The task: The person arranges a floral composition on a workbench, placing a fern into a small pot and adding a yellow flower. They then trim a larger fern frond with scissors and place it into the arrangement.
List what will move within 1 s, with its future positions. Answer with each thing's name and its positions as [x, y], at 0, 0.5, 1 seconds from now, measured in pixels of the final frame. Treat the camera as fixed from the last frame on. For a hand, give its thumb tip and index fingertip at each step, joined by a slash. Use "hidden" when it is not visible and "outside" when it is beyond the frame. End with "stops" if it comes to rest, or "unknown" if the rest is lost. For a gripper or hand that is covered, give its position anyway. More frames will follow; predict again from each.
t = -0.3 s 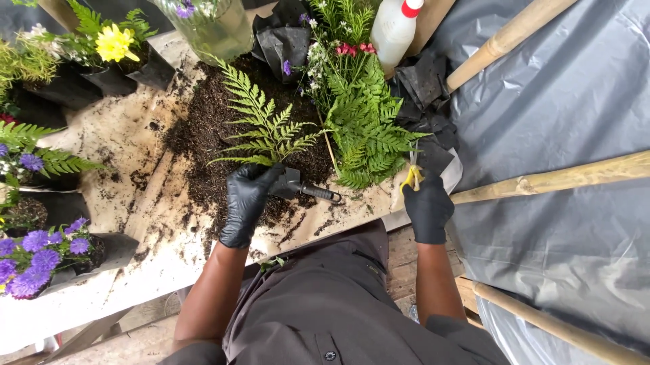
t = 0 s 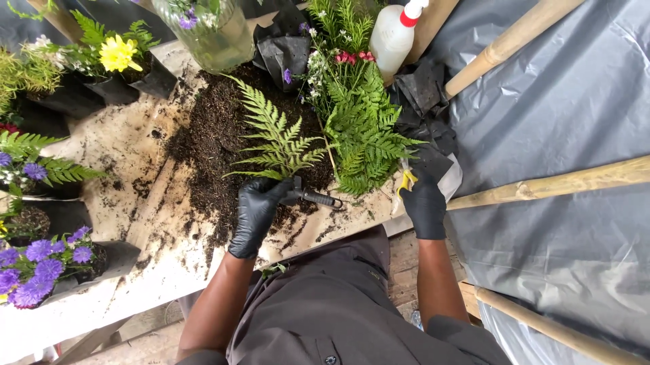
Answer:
green fern frond: [276, 140] [336, 135] [348, 136]
left hand: [303, 181]/[298, 187] [344, 179]/[337, 184] [333, 177]/[333, 174]
right hand: [400, 190]/[413, 174] [399, 194]/[405, 184] [391, 161]/[391, 158]

